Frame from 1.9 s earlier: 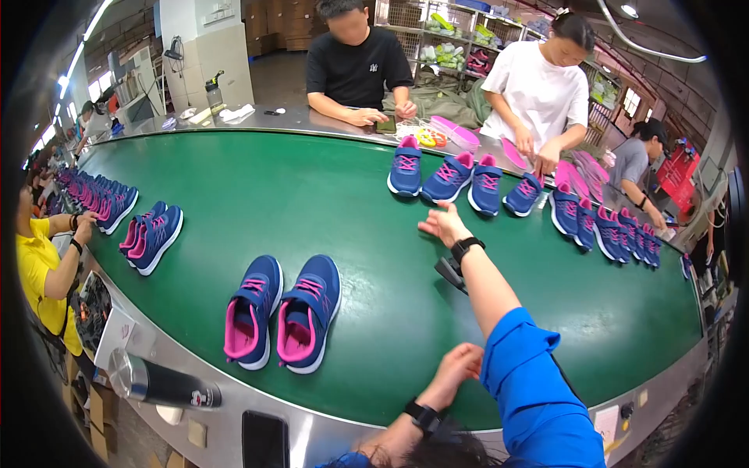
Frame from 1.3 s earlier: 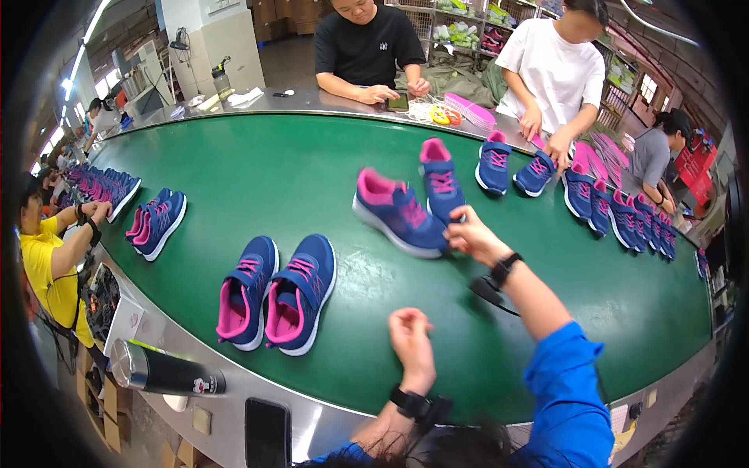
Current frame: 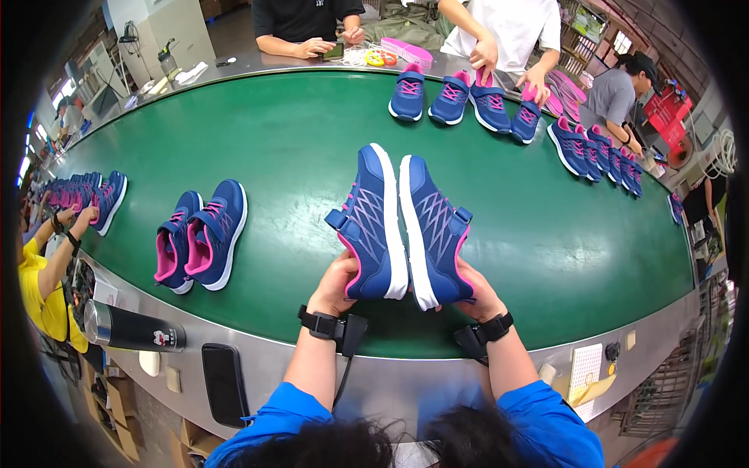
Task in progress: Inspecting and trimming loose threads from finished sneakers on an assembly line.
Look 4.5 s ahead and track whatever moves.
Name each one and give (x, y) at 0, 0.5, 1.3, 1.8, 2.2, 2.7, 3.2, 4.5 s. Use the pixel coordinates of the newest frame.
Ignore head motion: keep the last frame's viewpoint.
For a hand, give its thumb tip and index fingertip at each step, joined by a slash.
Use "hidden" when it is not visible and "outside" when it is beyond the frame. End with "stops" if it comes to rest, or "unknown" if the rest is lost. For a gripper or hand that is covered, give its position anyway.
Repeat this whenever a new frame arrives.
navy and pink sneaker: (434, 233) (439, 211) (442, 216) (431, 204) (421, 217) (454, 229) (344, 184) (239, 206)
navy and pink sneaker: (373, 222) (362, 208) (367, 215) (381, 191) (372, 204) (412, 217) (297, 179) (210, 211)
left hand: (363, 261)/(374, 241) (346, 254)/(328, 198) (324, 224)/(324, 211) (343, 219)/(363, 216) (329, 213)/(333, 211) (369, 220)/(374, 218) (378, 220)/(388, 222) (386, 270)/(393, 271)
right hand: (450, 267)/(433, 249) (458, 262)/(467, 211) (447, 248)/(481, 218) (465, 235)/(450, 216) (461, 255)/(461, 236) (410, 267)/(421, 244) (313, 246)/(324, 175) (407, 243)/(405, 241)

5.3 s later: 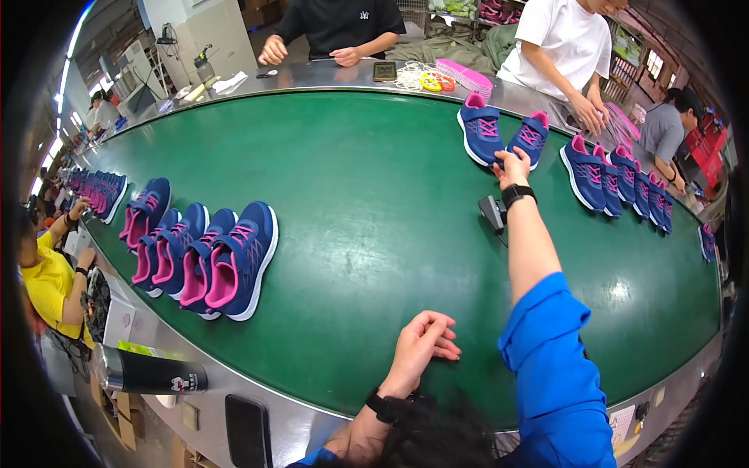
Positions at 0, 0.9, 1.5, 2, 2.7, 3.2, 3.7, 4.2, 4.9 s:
navy and pink sneaker: (480, 131) (440, 272) (475, 280) (488, 344) (487, 344) (487, 336) (510, 357) stops
navy and pink sneaker: (528, 142) (416, 237) (413, 273) (398, 342) (405, 357) (417, 349) (426, 354) (440, 345) (470, 355)
teal-handled thread snips: hidden (545, 349) (545, 349) (545, 349) (545, 349) (545, 349) (545, 349) (550, 336) (543, 384)
left hand: (441, 316)/(450, 323) (398, 241)/(394, 217) (405, 323)/(419, 299) (384, 415)/(374, 367) (399, 406)/(375, 381) (423, 405)/(392, 382) (429, 392)/(416, 384) (458, 411)/(421, 391) (473, 420)/(460, 408)
right hand: (494, 153)/(514, 147) (449, 293)/(455, 284) (488, 307)/(475, 293) (513, 385)/(518, 335) (503, 392)/(526, 352) (500, 388)/(531, 347) (517, 369)/(508, 358) (548, 337)/(552, 337) (523, 377)/(534, 363)

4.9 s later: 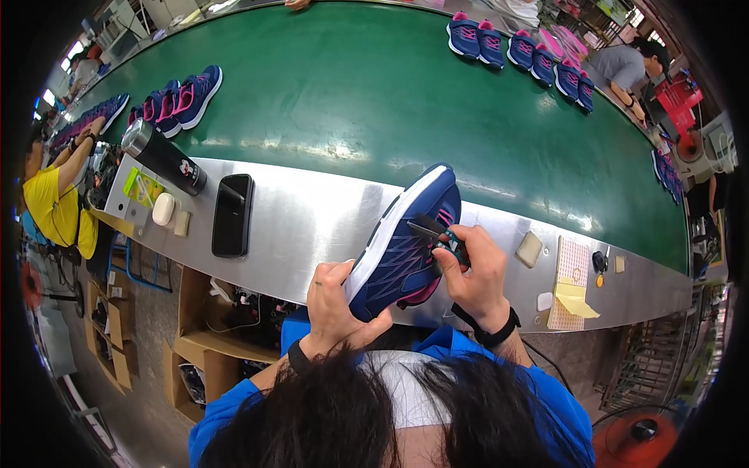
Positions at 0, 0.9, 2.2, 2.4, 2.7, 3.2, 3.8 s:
navy and pink sneaker: (440, 222) (440, 222) (440, 222) (440, 222) (440, 222) (440, 222) (462, 207)
navy and pink sneaker: (398, 243) (418, 246) (438, 244) (444, 245) (436, 236) (440, 229) (408, 178)
teal-handled thread snips: (442, 238) (467, 226) (488, 215) (490, 216) (536, 200) (537, 239) (529, 237)
left hand: (379, 302)/(353, 265) (399, 305)/(379, 263) (425, 303)/(408, 260) (432, 303)/(415, 262) (435, 298)/(402, 255) (445, 274)/(438, 240) (447, 271)/(433, 235)
right hand: (434, 249)/(449, 235) (469, 235)/(481, 219) (502, 220)/(507, 209) (501, 225)/(510, 213) (532, 211)/(539, 202) (541, 247)/(543, 246) (510, 257)/(515, 245)

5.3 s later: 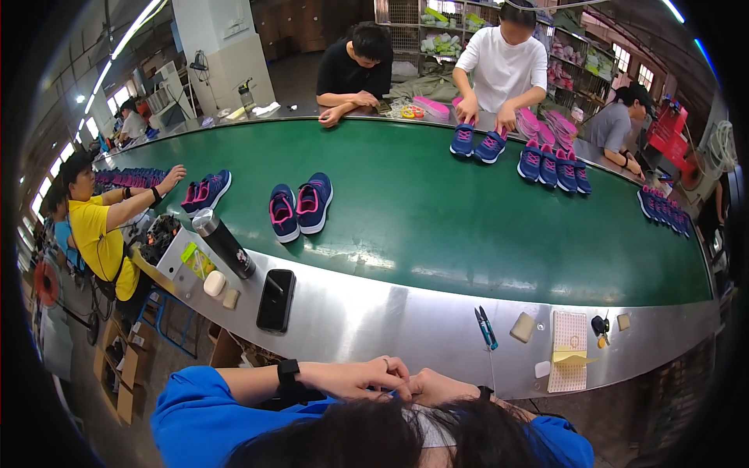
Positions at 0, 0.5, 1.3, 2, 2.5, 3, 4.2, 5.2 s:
left hand: (389, 402)/(406, 404) (451, 389)/(448, 389) (417, 379)/(406, 390) (390, 353)/(393, 354) (382, 341)/(386, 351) (395, 364)/(397, 370) (383, 268)/(389, 269) (410, 232)/(414, 233)
right hand: (403, 403)/(394, 401) (409, 399)/(402, 395) (442, 394)/(422, 392) (383, 370)/(375, 372) (366, 381)/(359, 377) (356, 382)/(343, 379) (380, 291)/(382, 298) (395, 148)/(405, 140)

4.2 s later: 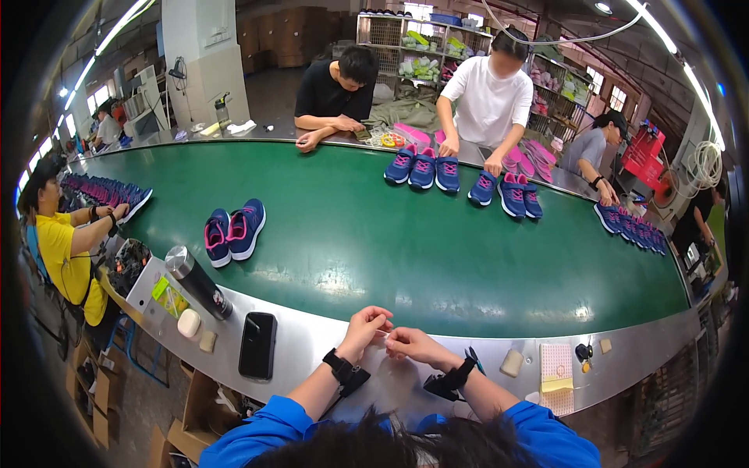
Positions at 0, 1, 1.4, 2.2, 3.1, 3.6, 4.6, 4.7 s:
navy and pink sneaker: (400, 165) (400, 165) (393, 170) (395, 236) (391, 239) (421, 266) (436, 246) (438, 244)
navy and pink sneaker: (423, 170) (423, 170) (414, 168) (393, 183) (381, 191) (395, 236) (399, 224) (400, 222)
left hand: (385, 316)/(391, 316) (407, 273)/(411, 273) (402, 270)/(406, 269) (361, 249)/(362, 246) (327, 249)/(328, 247) (384, 242)/(378, 235) (385, 251)/(393, 239) (385, 250)/(388, 236)
right hand: (386, 341)/(387, 347) (383, 178)/(392, 169) (395, 181)/(411, 177) (426, 237)/(431, 225) (421, 208)/(421, 198) (432, 265)/(443, 259) (440, 259)/(429, 255) (441, 259)/(430, 253)

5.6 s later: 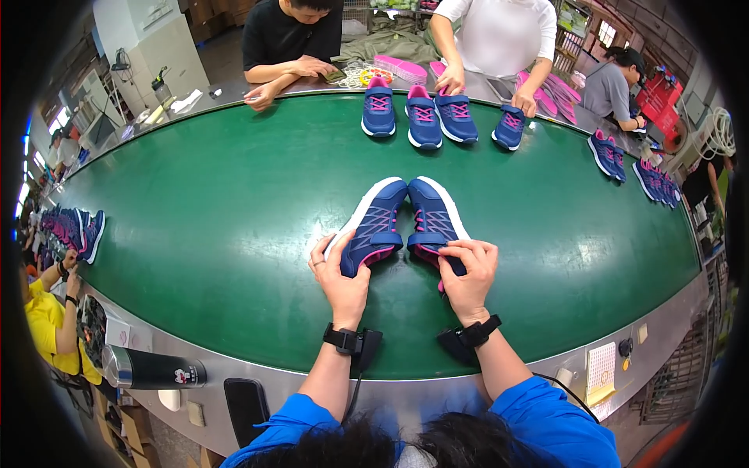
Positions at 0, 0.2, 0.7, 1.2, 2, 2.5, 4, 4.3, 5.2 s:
navy and pink sneaker: (437, 225) (435, 225) (440, 220) (432, 223) (411, 235) (401, 226) (199, 252) stops
navy and pink sneaker: (372, 225) (367, 224) (369, 221) (386, 221) (365, 234) (356, 230) (170, 254) stops
left hand: (358, 267)/(348, 234) (356, 263)/(330, 231) (356, 251)/(332, 241) (369, 253)/(364, 251) (319, 254)/(329, 248) (309, 258)/(320, 256) (364, 249)/(376, 250) (367, 250)/(377, 252) (378, 257)/(385, 261)
right hand: (443, 263)/(448, 246) (441, 259)/(465, 230) (451, 247)/(474, 229) (456, 250)/(457, 229) (459, 246)/(454, 237) (358, 285)/(370, 253) (363, 212)/(361, 212) (359, 212)/(357, 213) (392, 132)/(400, 122)

